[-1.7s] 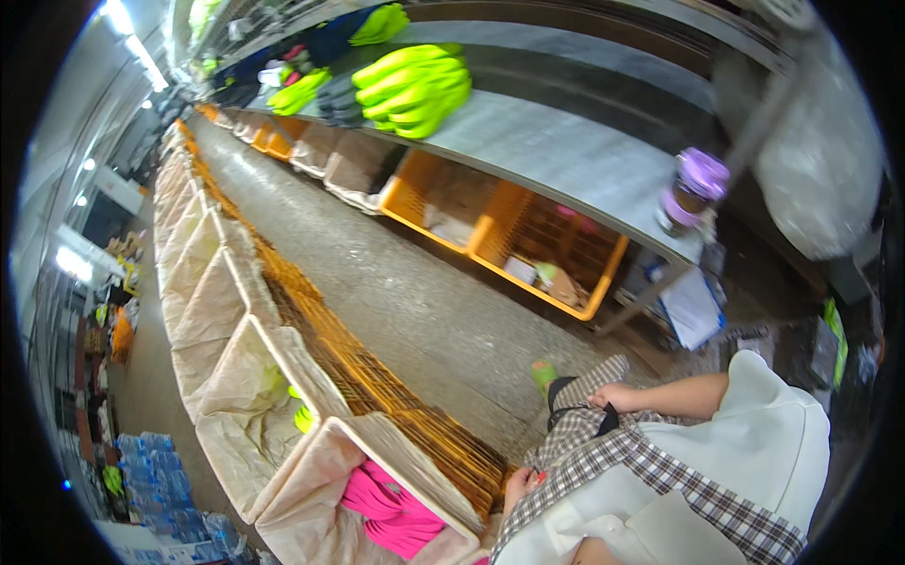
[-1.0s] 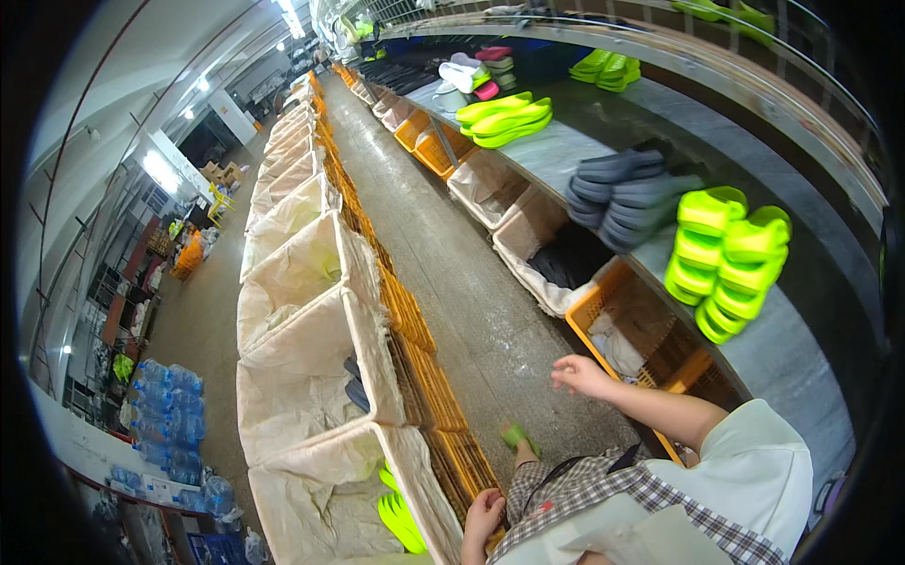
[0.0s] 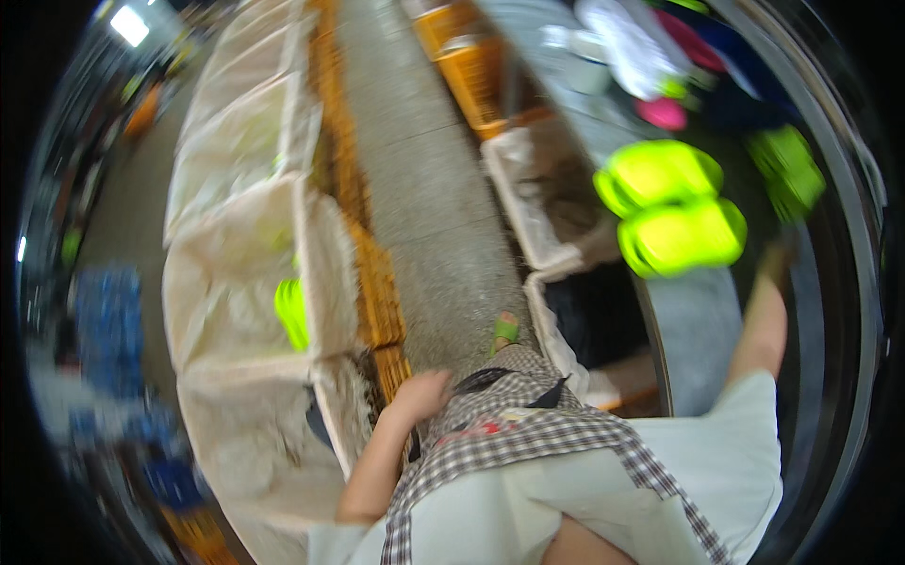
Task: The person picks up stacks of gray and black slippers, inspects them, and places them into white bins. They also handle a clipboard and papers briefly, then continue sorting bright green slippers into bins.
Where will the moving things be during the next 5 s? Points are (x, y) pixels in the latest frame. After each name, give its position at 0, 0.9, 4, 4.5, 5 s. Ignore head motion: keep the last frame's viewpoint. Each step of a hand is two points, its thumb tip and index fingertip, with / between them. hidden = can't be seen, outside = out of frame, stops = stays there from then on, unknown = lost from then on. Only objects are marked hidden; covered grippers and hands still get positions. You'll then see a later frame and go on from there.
stack of three neon green slipper soles: (796, 191) (799, 213) (365, 199) (355, 195) (370, 191)
left hand: (449, 394)/(446, 376) (454, 327)/(449, 317) (332, 200)/(362, 182) (331, 207)/(355, 183) (374, 232)/(369, 207)
right hand: (784, 212)/(793, 215) (795, 239)/(794, 233) unknown

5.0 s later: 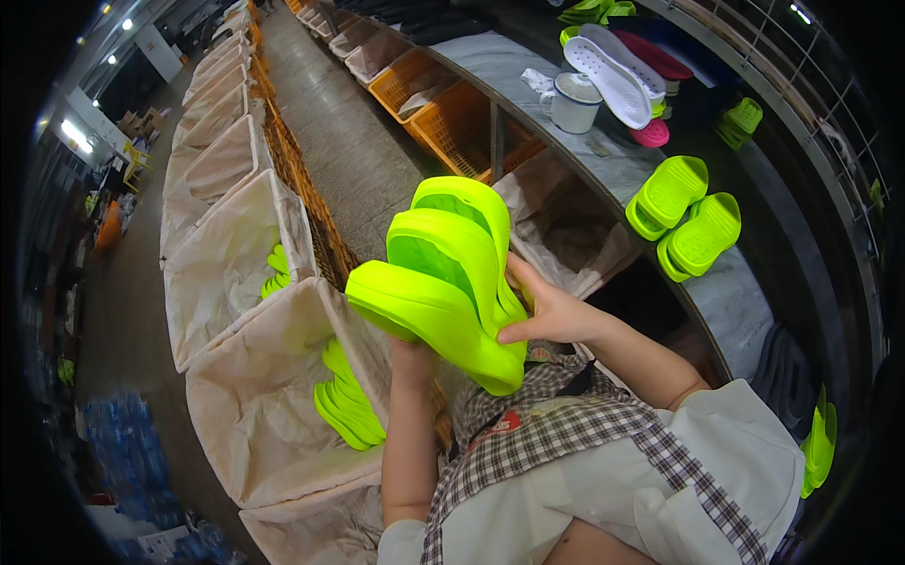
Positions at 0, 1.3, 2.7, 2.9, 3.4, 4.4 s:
stack of three neon green slipper soles: (445, 282) (473, 272) (469, 302) (464, 301) (458, 303) (447, 313)
left hand: (442, 318)/(431, 294) (442, 304)/(422, 271) (440, 310)/(425, 276) (429, 319)/(429, 280) (429, 311)/(432, 284) (391, 320)/(418, 280)
right hand: (500, 340)/(490, 249) (504, 314)/(510, 225) (527, 303)/(509, 261) (523, 324)/(509, 267) (521, 340)/(509, 274) (550, 295)/(511, 292)

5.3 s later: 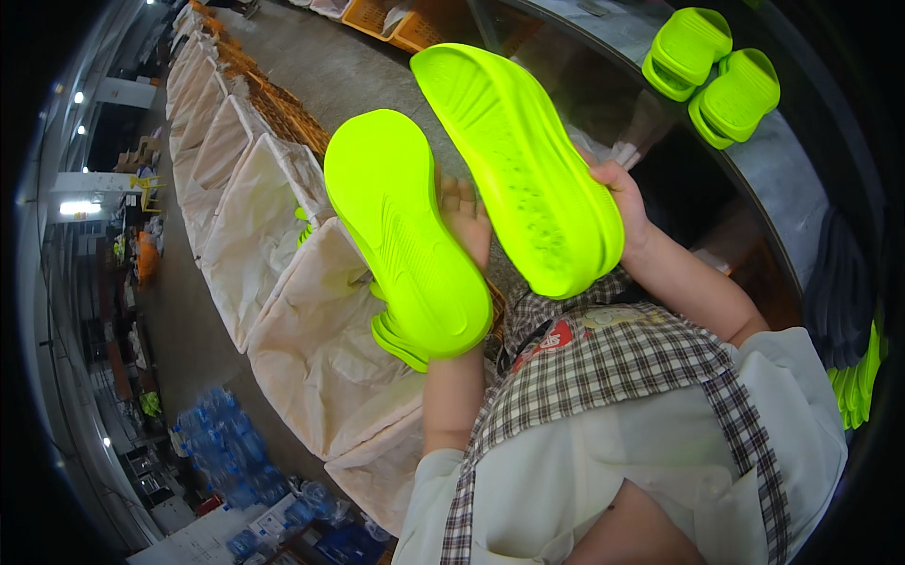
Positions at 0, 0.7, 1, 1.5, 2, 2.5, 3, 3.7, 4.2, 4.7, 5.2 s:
stack of three neon green slipper soles: (467, 205) (422, 223) (415, 227) (410, 229) (410, 226) (428, 213) (427, 228) (540, 240) (569, 300) (555, 291) (341, 390)
stack of two neon green slipper soles: (735, 97) (735, 97) (735, 97) (733, 101) (769, 124) (851, 197) (687, 145) (547, 206) (561, 264) (519, 276) (346, 339)
left hand: (408, 217)/(422, 168) (402, 199)/(433, 147) (409, 206)/(439, 151) (411, 211)/(441, 164) (439, 201)/(450, 164) (454, 200)/(454, 169) (455, 201)/(448, 177) (492, 233)/(402, 214) (520, 353)/(497, 314) (515, 364)/(493, 336) (380, 426)/(370, 423)
right hand: (592, 172)/(540, 138) (725, 97)/(719, 66) (790, 113)/(797, 115) (761, 78)/(752, 78) (786, 119)/(778, 112) (805, 145)/(780, 111) (701, 90)/(687, 60) (483, 202)/(459, 200) (508, 323)/(505, 322) (513, 271)/(538, 264) (401, 270)/(396, 261)

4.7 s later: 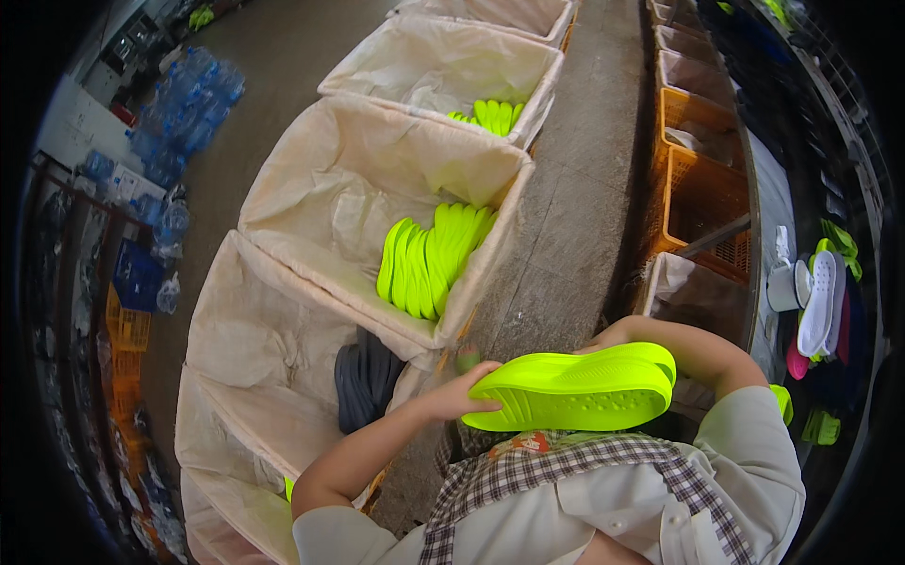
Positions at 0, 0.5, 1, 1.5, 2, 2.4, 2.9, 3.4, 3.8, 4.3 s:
stack of three neon green slipper soles: (568, 400) (349, 227) (367, 207) (381, 214) (386, 199) (393, 209) stops
stack of two neon green slipper soles: (577, 367) (405, 209) (388, 217) (408, 232) (403, 221) (415, 226) stops
stack of three neon green slipper soles: (822, 427) (822, 427) (822, 427) (822, 427) (822, 427) (822, 427) (822, 427) (817, 412) (817, 428) (785, 235)
left hand: (503, 407)/(505, 369) (334, 292)/(326, 276) (353, 237)/(337, 228) (389, 263)/(369, 237) (380, 239)/(378, 219) (427, 222)/(425, 201) (582, 296)/(575, 278) (597, 308)/(593, 282) (633, 296)/(643, 277) (718, 216)/(715, 226)
right hand: (570, 357)/(568, 369) (536, 257)/(540, 248) (455, 265)/(462, 257) (464, 268)/(465, 260) (446, 261)/(449, 252) (755, 296)/(765, 290) (799, 419)/(798, 423) (807, 425)/(806, 422) (772, 494)/(777, 483) (708, 350)/(750, 324)

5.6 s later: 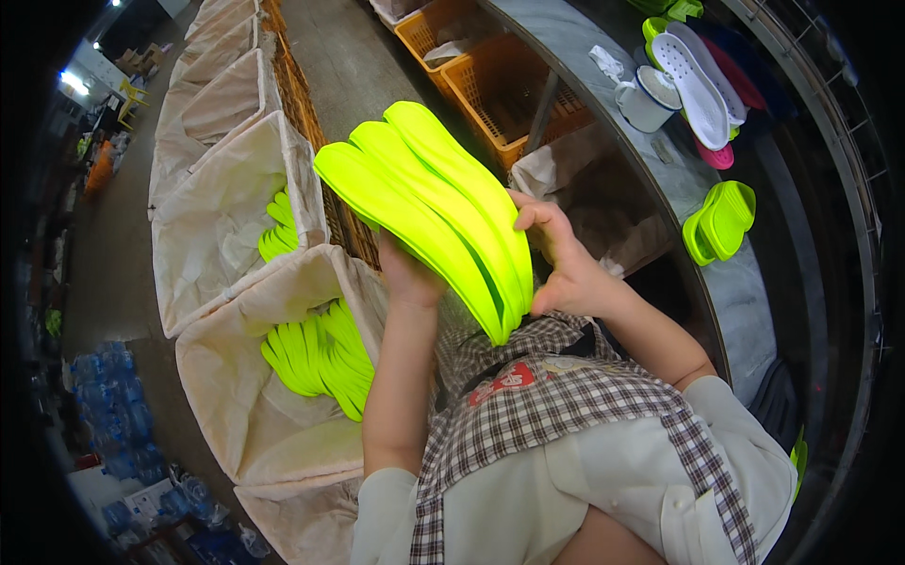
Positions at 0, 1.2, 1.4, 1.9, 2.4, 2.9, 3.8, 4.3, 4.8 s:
stack of three neon green slipper soles: (436, 212) (440, 214) (465, 216) (493, 222) (492, 211) (500, 211) (481, 217) (464, 235) (486, 230)
right hand: (513, 310)/(510, 205) (534, 281)/(524, 202) (516, 273)/(522, 177) (532, 284)/(529, 190) (574, 229)/(554, 211) (585, 252)/(550, 207) (570, 284)/(538, 217) (545, 298)/(536, 219) (613, 231)/(573, 200)

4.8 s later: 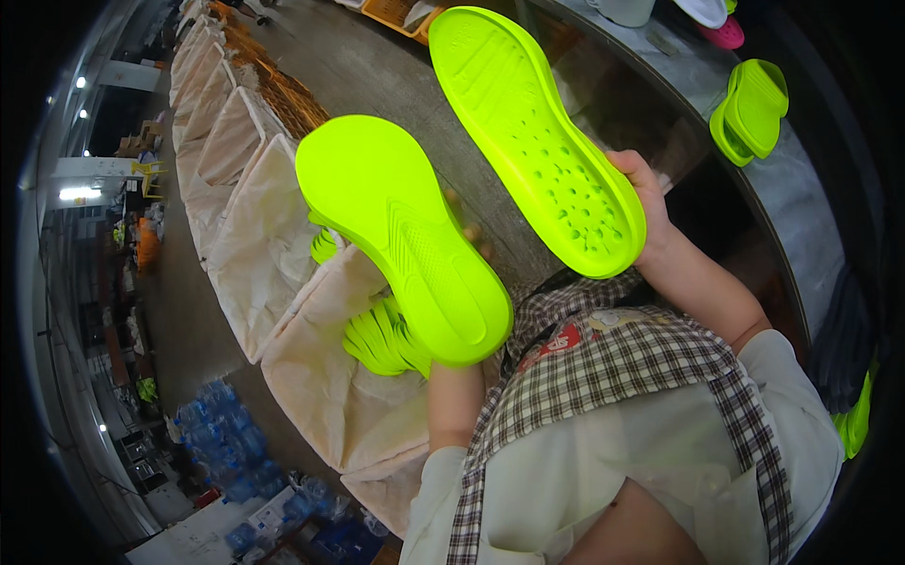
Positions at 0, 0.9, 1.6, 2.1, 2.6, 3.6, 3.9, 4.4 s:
stack of three neon green slipper soles: (470, 195) (463, 189) (483, 196) (486, 210) (475, 198) (310, 336) (301, 374) (371, 396)
stack of two neon green slipper soles: (749, 112) (749, 112) (749, 112) (738, 127) (626, 125) (348, 285) (336, 341) (401, 373)
left hand: (400, 248)/(432, 195) (392, 224)/(421, 181) (447, 202)/(469, 179) (457, 203)/(471, 178) (466, 206)/(432, 213) (343, 345)/(309, 375) (311, 373)/(288, 360) (376, 390)/(355, 389)
right hand: (609, 156)/(554, 133) (595, 163)/(548, 162) (698, 123)/(693, 98) (766, 88)/(759, 90) (609, 10)/(597, 1) (361, 310)/(337, 294) (361, 343)/(353, 343) (395, 368)/(381, 372)

